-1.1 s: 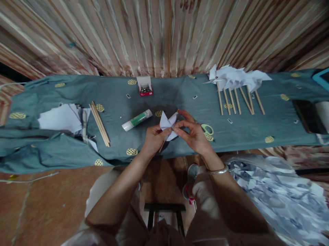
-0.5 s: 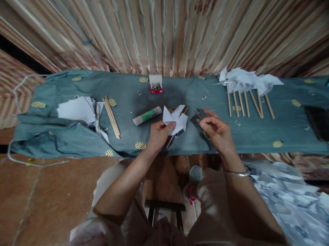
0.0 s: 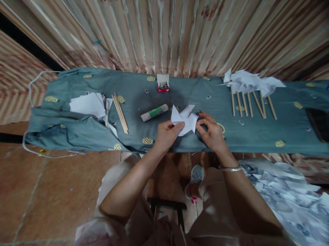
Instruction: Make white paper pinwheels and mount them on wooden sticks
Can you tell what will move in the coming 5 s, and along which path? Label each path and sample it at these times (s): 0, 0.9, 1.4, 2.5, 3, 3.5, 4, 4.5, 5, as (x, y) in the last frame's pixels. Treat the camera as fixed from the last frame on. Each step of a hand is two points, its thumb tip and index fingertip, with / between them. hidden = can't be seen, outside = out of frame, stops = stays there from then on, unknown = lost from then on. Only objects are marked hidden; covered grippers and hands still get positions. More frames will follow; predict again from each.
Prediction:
white paper pinwheel: (184, 121) (198, 119) (195, 123) (190, 121) stops
left hand: (189, 122)/(185, 124) (205, 123)/(197, 124) (198, 125)/(192, 128) (194, 122)/(190, 124) (195, 123)/(190, 125) (193, 123)/(190, 125) (192, 123)/(189, 125) (192, 124)/(190, 125) (197, 123)/(190, 126)
right hand: (196, 125)/(195, 127) (217, 114)/(209, 116) (215, 112)/(199, 121) (201, 120)/(194, 126) (202, 121)/(192, 126) (201, 121)/(192, 129) (202, 121)/(194, 131) stops

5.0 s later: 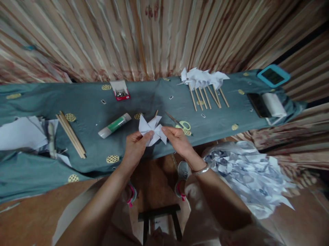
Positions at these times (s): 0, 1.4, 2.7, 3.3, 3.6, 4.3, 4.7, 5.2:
white paper pinwheel: (153, 131) (157, 133) (157, 132) (157, 132) (157, 132) (156, 132) (151, 129) (135, 120)
left hand: (157, 131)/(154, 134) (162, 137)/(159, 133) (160, 135)/(158, 134) (160, 135)/(157, 134) (159, 135)/(157, 134) (158, 134)/(157, 134) (153, 131)/(151, 131) (138, 122)/(136, 123)
right hand: (161, 128)/(162, 138) (167, 129)/(162, 137) (166, 130)/(167, 140) (166, 130)/(168, 142) (167, 130)/(168, 141) (166, 130)/(167, 141) (173, 123)/(165, 128) (166, 128)/(161, 128)

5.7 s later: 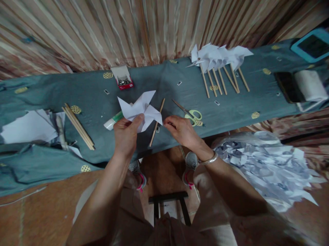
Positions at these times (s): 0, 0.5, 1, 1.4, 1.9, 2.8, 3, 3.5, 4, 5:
white paper pinwheel: (141, 111) (143, 111) (148, 113) (151, 114) (153, 115) (164, 122) stops
left hand: (145, 114)/(143, 116) (147, 113)/(145, 115) (151, 115)/(149, 113) (154, 116)/(152, 115) (155, 118)/(153, 117) (169, 125)/(167, 125) stops
right hand: (165, 123)/(163, 127) (172, 127)/(169, 128) (167, 127)/(167, 128) (174, 125)/(171, 128) (177, 124)/(174, 128) (169, 127)/(168, 127) (170, 127)/(169, 126) (168, 127)/(169, 127) (167, 128)/(170, 129) (165, 127)/(171, 121)

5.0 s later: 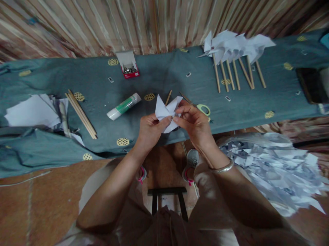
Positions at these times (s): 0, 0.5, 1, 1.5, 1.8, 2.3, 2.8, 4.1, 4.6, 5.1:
white paper pinwheel: (170, 114) (170, 114) (170, 112) (168, 99) (168, 99) (168, 98) (169, 99) (173, 107) (174, 108) (175, 110)
left hand: (175, 118)/(172, 118) (175, 118)/(172, 119) (173, 115)/(171, 116) (173, 101)/(171, 100) (173, 100)/(171, 101) (171, 100)/(170, 101) (173, 101)/(170, 103) (178, 108)/(174, 110) (176, 111)/(172, 112) (180, 112)/(174, 119)
right hand: (171, 119)/(177, 114) (173, 117)/(179, 99) (173, 117)/(182, 100) (171, 99)/(174, 92) (171, 100)/(173, 94) (177, 92)/(175, 94) (179, 96)/(183, 93) (184, 106)/(182, 105) (191, 97)/(186, 103) (183, 104)/(184, 113)

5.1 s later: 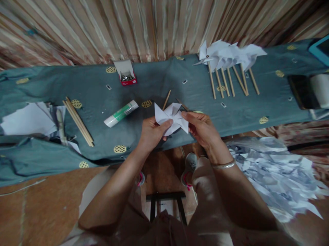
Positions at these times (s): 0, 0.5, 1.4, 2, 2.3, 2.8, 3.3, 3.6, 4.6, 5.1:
right hand: (179, 113)/(181, 121) (181, 113)/(183, 126) (182, 114)/(180, 129) (180, 114)/(179, 129) (178, 115)/(179, 128) (174, 117)/(177, 128) (173, 118)/(176, 128) (173, 118)/(176, 128) (182, 114)/(183, 127) (182, 115)/(181, 132)

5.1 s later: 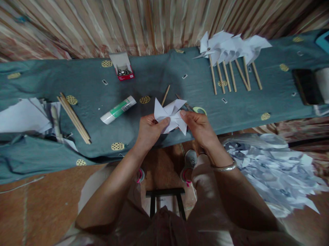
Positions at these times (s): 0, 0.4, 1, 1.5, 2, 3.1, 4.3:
white paper pinwheel: (171, 116) (171, 116) (170, 116) (171, 116) (171, 118) (171, 117) (165, 121)
left hand: (173, 118)/(170, 120) (174, 118)/(172, 124) (173, 119)/(172, 123) (173, 120)/(172, 122) (176, 122)/(172, 124) (171, 119)/(169, 124) (165, 123)/(163, 125)
right hand: (181, 111)/(180, 129) (181, 110)/(177, 130) (174, 114)/(176, 128) (173, 116)/(174, 126) (172, 115)/(175, 127) (172, 118)/(174, 121) (161, 123)/(165, 122)

